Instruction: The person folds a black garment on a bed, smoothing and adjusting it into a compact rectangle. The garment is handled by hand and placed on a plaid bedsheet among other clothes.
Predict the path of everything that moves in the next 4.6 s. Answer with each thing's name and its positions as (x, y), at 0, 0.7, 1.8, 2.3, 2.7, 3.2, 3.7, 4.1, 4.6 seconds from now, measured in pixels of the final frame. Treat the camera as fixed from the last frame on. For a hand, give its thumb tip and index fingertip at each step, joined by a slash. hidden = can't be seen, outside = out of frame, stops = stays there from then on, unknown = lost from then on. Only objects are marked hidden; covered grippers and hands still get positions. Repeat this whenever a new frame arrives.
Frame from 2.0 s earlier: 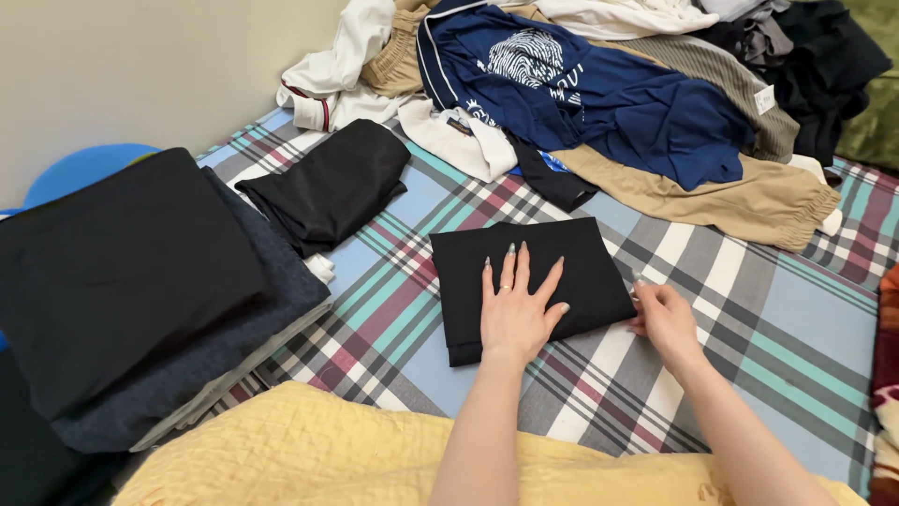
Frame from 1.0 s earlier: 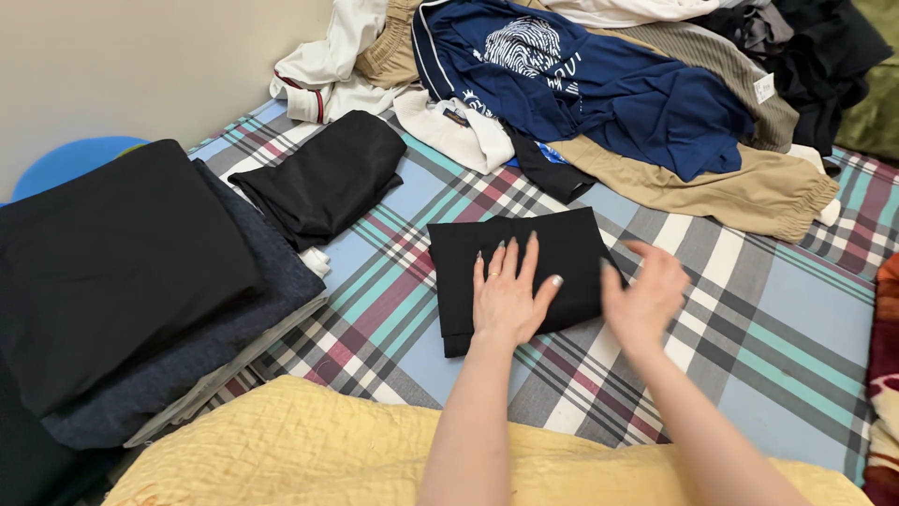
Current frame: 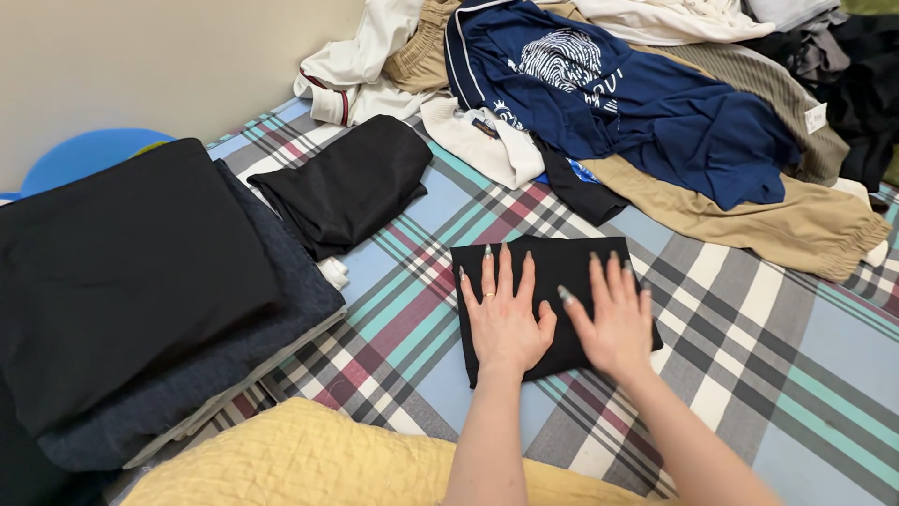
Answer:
folded black garment: (552, 305) (547, 308) (572, 305) (600, 299) (622, 291) (628, 293) (633, 290) stops
left hand: (544, 305)/(530, 255) (532, 301)/(523, 255) (549, 307)/(497, 307) (572, 336)/(568, 352) (583, 362)/(588, 360) (569, 334)/(562, 338) (565, 348)/(552, 340) (604, 363)/(594, 333) (611, 313)/(554, 304)
right hand: (564, 297)/(591, 259) (572, 260)/(585, 236) (612, 242)/(649, 216) (667, 298)/(719, 304) (672, 310)/(742, 286) (621, 345)/(621, 306) (637, 316)/(635, 294) (655, 302)/(652, 285) (663, 302)/(657, 283)

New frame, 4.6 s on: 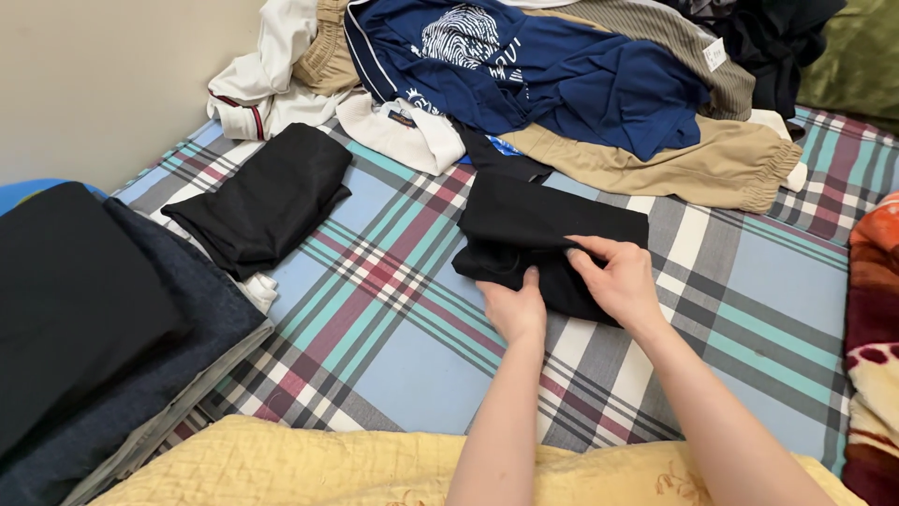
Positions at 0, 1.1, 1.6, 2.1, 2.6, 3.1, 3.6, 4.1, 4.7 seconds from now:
folded black garment: (553, 245) (555, 246) (551, 240) (553, 231) (552, 224) (542, 223) (552, 231) (546, 238) (513, 248)
left hand: (538, 271)/(489, 274) (537, 267)/(470, 270) (518, 256)/(509, 209) (517, 207)/(513, 203) (503, 214)/(477, 208) (477, 231)/(466, 223) (454, 223)/(442, 220) (476, 248)/(452, 232) (425, 254)/(422, 256)
right hand: (574, 251)/(567, 234) (568, 251)/(559, 234) (596, 220)/(590, 209) (597, 208)/(589, 185) (558, 245)/(552, 220) (539, 262)/(538, 232) (535, 298)/(536, 258) (590, 276)/(618, 289) (584, 287)/(616, 281)

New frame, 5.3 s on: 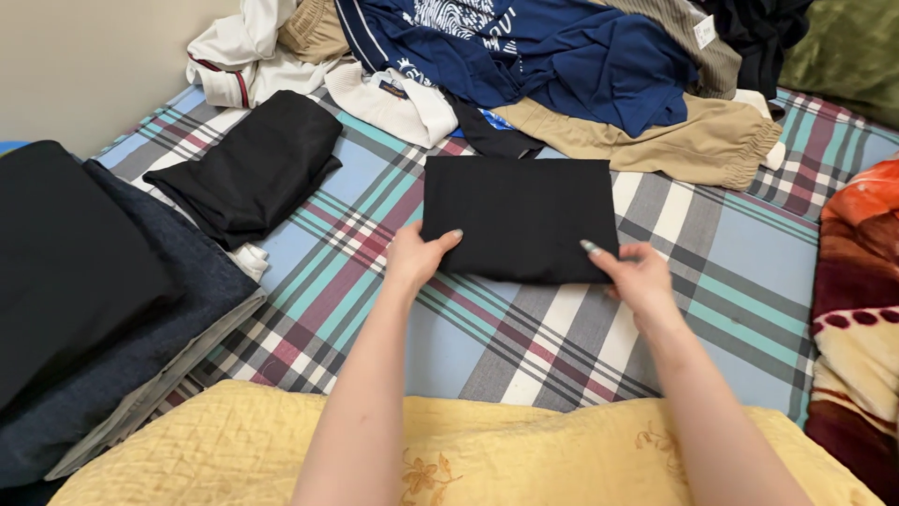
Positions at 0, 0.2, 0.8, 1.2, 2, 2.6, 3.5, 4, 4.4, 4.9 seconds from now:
folded black garment: (520, 219) (529, 204) (532, 196) (530, 193) (536, 180) (527, 179) (525, 195) (533, 185) (510, 217) (497, 247)
left hand: (464, 234)/(440, 230) (462, 200)/(446, 188) (473, 241)/(447, 181) (450, 225)/(437, 200) (466, 220)/(451, 171) (465, 171)/(451, 201) (461, 239)/(418, 208) (483, 190)/(449, 181) (456, 234)/(438, 232) (482, 236)/(461, 177)
right hand: (591, 252)/(612, 254) (625, 229)/(636, 230) (582, 250)/(615, 208) (596, 239)/(616, 217) (589, 220)/(615, 201) (594, 190)/(607, 193) (595, 247)/(597, 259) (579, 197)/(624, 184) (549, 225)/(569, 215) (549, 230)/(592, 181)

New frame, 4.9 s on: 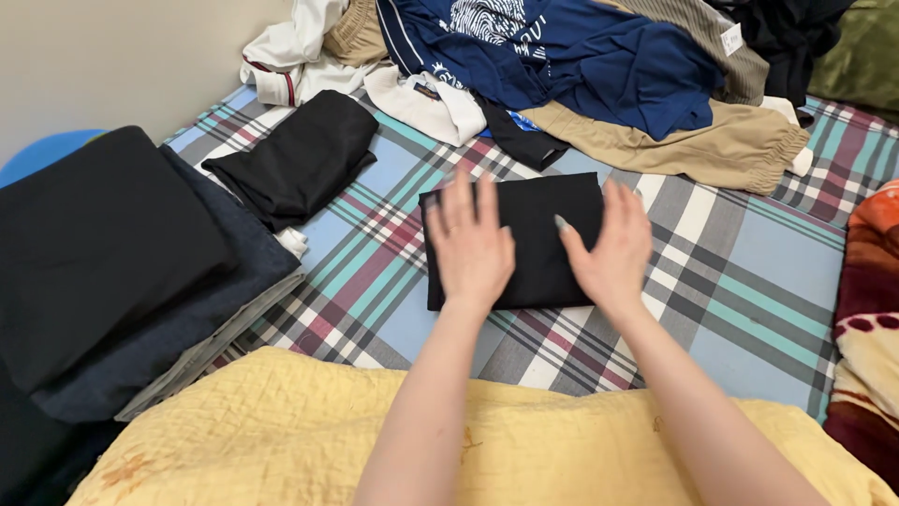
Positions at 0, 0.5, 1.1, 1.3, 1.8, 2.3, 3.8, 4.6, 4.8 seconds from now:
folded black garment: (517, 242) (521, 248) (521, 254) (523, 253) (531, 263) (528, 258) (523, 275) (325, 205) (239, 211)
left hand: (503, 231)/(486, 175) (522, 239)/(508, 188) (528, 237)/(501, 192) (529, 239)/(498, 187) (543, 249)/(524, 193) (502, 228)/(491, 192) (476, 260)/(452, 249) (239, 201)/(213, 185) (137, 214)/(114, 202)
right hand: (567, 228)/(609, 182) (524, 221)/(543, 187) (558, 198)/(598, 197) (556, 199)/(587, 209) (584, 208)/(607, 220) (557, 225)/(578, 193) (551, 256)/(574, 253) (360, 166)/(404, 146) (275, 166)/(326, 142)

